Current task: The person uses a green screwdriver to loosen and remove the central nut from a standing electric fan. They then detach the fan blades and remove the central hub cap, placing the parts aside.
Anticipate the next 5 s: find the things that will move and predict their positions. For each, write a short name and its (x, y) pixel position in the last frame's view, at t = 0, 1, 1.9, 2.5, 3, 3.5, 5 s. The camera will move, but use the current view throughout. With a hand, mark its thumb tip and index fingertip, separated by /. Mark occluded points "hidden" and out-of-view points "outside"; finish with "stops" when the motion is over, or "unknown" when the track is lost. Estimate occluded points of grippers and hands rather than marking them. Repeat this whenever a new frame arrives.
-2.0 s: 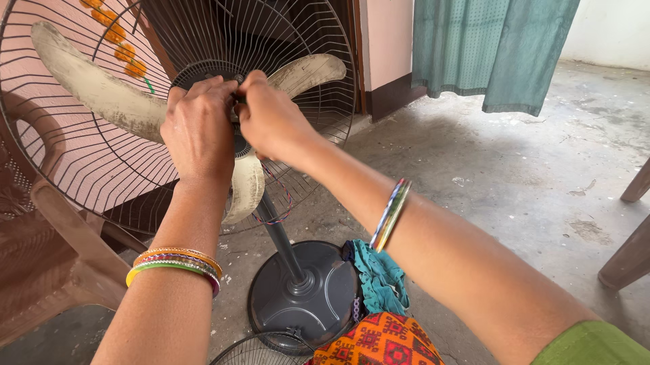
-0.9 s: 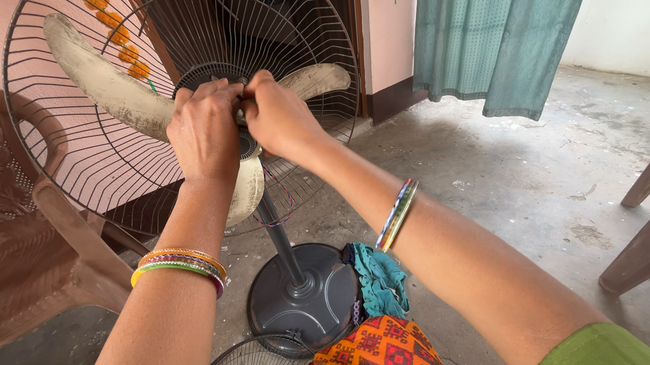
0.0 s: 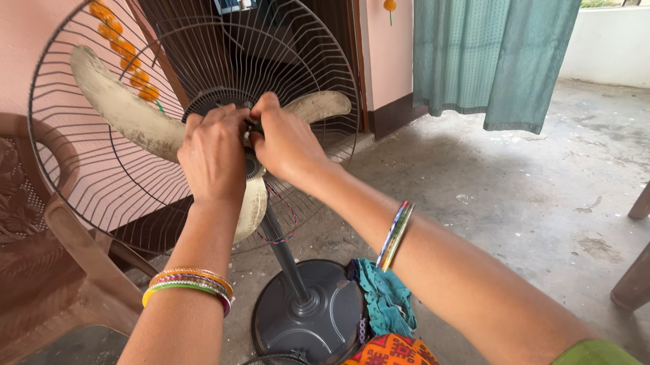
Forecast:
green-handled screwdriver: (254, 125) (258, 126) (240, 125) (220, 134) (218, 134) (216, 138) hidden
cream three-blade fan propeller: (230, 148) (228, 149) (241, 160) (229, 158) (234, 163) (235, 162) (236, 169)
left hand: (233, 129)/(243, 111) (237, 124)/(244, 110) (224, 139)/(201, 102) (218, 142)/(192, 118) (218, 147)/(207, 119) (215, 143)/(211, 122) (210, 142)/(208, 123)
right hand: (248, 126)/(252, 100) (260, 141)/(262, 126) (234, 130)/(233, 112) (227, 142)/(230, 127) (229, 135)/(227, 125) (225, 142)/(234, 138) (230, 149)/(232, 134)

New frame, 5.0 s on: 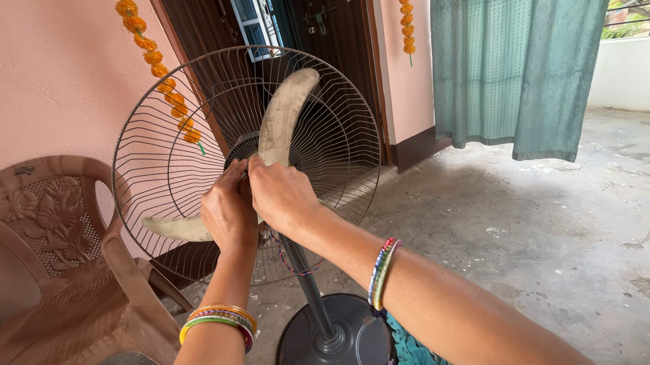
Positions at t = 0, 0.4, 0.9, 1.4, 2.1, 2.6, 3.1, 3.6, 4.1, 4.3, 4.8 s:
green-handled screwdriver: hidden hidden hidden hidden (266, 188) (326, 191) (323, 192) (321, 193) (332, 195) (336, 194) (327, 185)
left hand: (243, 178)/(242, 160) (241, 177)/(244, 162) (245, 179)/(246, 166) (244, 178)/(245, 163) (251, 187)/(248, 159) (313, 200)/(320, 169) (309, 201)/(313, 185) (312, 200)/(316, 179) (315, 199)/(319, 176) (322, 195)/(324, 178) (316, 200)/(315, 170)
right hand: (261, 184)/(262, 170) (267, 190)/(263, 169) (263, 196)/(259, 171) (267, 202)/(260, 166) (279, 207)/(271, 177) (328, 206)/(330, 187) (325, 208)/(328, 185) (323, 208)/(329, 184) (328, 202)/(325, 186) (336, 205)/(333, 187) (329, 195)/(324, 180)

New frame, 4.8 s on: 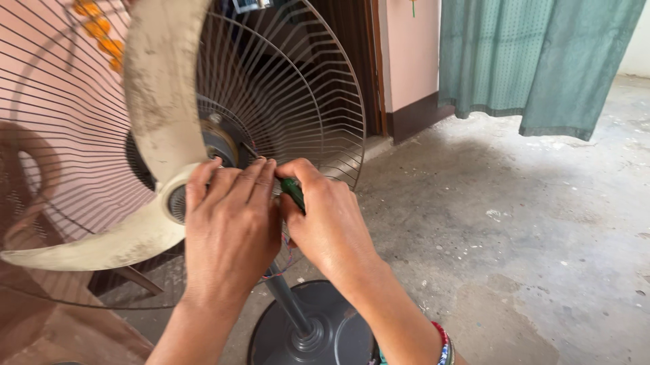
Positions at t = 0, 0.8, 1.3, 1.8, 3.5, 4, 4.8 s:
green-handled screwdriver: (283, 181) (287, 182) (298, 179) (295, 180) (303, 207) (296, 216) (281, 210)
cream three-blade fan propeller: (188, 200) (182, 206) (196, 197) (188, 196) (210, 234) (211, 228) (211, 208)
left hand: (268, 202)/(265, 160) (274, 210)/(266, 164) (285, 212)/(277, 161) (277, 209)/(273, 165) (268, 219)/(260, 205) (273, 213)/(269, 207) (254, 231)/(258, 196)
right hand: (285, 196)/(280, 173) (286, 195)/(279, 171) (296, 192)/(289, 168) (293, 194)/(289, 167) (298, 211)/(296, 196) (290, 216)/(294, 205) (278, 215)/(266, 200)

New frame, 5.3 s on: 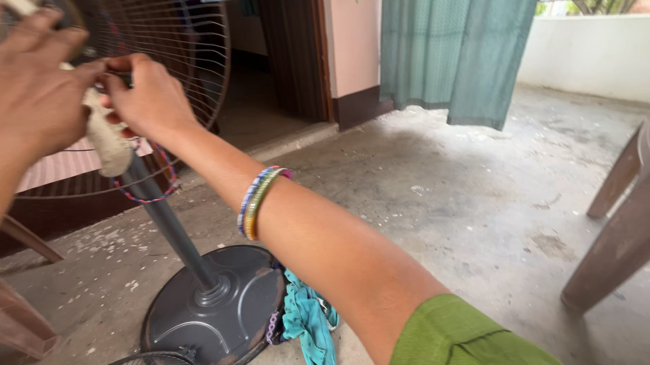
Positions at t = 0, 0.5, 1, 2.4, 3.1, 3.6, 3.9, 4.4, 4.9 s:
green-handled screwdriver: (106, 81) (120, 85) (109, 81) (129, 50) (112, 55) (112, 28) (99, 33) (95, 36) (119, 31)
cream three-blade fan propeller: (36, 61) (53, 84) (67, 96) outside outside outside outside (26, 26) (10, 6)
left hand: (84, 106)/(95, 58) (93, 103)/(98, 75) (93, 110)/(101, 85) (129, 61)/(155, 64) (122, 52)/(137, 64) (112, 37)/(109, 20) (100, 56)/(89, 9) (97, 45)/(83, 26) (114, 50)/(113, 29)
right hand: (102, 75)/(111, 67) (108, 84)/(117, 73) (103, 92)/(120, 75) (120, 51)/(136, 44) (145, 61)/(128, 40) (114, 19)/outside (109, 10)/(118, 6) (126, 37)/(129, 24) (136, 42)/(145, 19)

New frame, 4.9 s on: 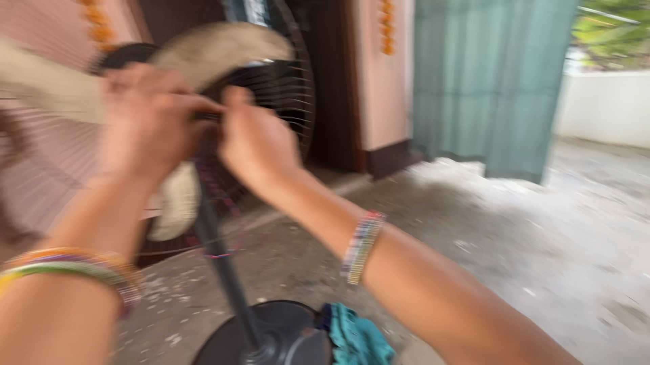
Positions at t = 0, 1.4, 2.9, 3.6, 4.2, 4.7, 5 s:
green-handled screwdriver: (215, 118) (195, 121) (195, 127) (190, 121) (193, 122) hidden hidden
cream three-blade fan propeller: (137, 104) (138, 118) (140, 114) (137, 115) (136, 116) (126, 120) (117, 105)
left hand: (204, 130)/(207, 114) (195, 124)/(203, 113) (193, 122)/(205, 107) (188, 116)/(191, 113) (189, 116)/(190, 115) (176, 108)/(179, 113) (167, 112)/(172, 116)
right hand: (228, 126)/(237, 107) (224, 128)/(228, 118) (223, 130)/(226, 129) (218, 129)/(217, 112) (214, 129)/(214, 113) (199, 123)/(201, 118) (193, 124)/(193, 116)

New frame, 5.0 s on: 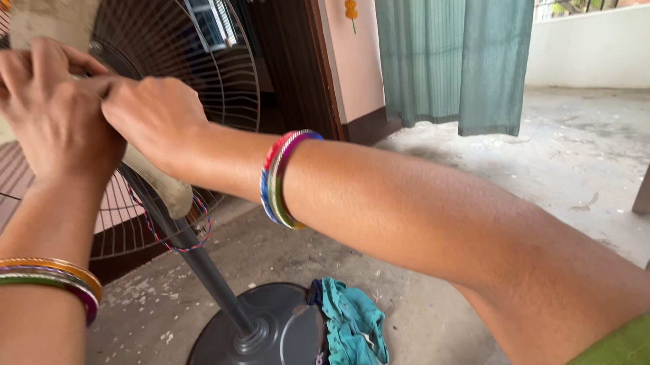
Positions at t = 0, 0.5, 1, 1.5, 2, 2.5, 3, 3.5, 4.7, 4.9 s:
green-handled screwdriver: hidden hidden (122, 112) (122, 110) (122, 109) (121, 108) (124, 108) (127, 110) (182, 145) (180, 146)
cream three-blade fan propeller: (46, 99) (62, 104) (63, 108) (62, 112) (60, 108) (61, 106) (65, 108) (67, 109) (69, 115) (64, 111)
left hand: (108, 103)/(115, 107) (103, 107)/(114, 109) (105, 108)/(118, 113) (103, 109)/(113, 110) (101, 108)/(111, 111) (103, 109)/(115, 111) (108, 109)/(119, 109) (114, 108)/(123, 109) (120, 116)/(146, 110) (118, 121)/(136, 99)
right hand: (139, 112)/(137, 103) (147, 109)/(149, 96) (150, 115)/(147, 96) (147, 119)/(145, 105) (148, 120)/(148, 104) (146, 123)/(148, 101) (150, 116)/(155, 109) (160, 123)/(157, 105) (179, 151)/(180, 142) (176, 155)/(182, 142)

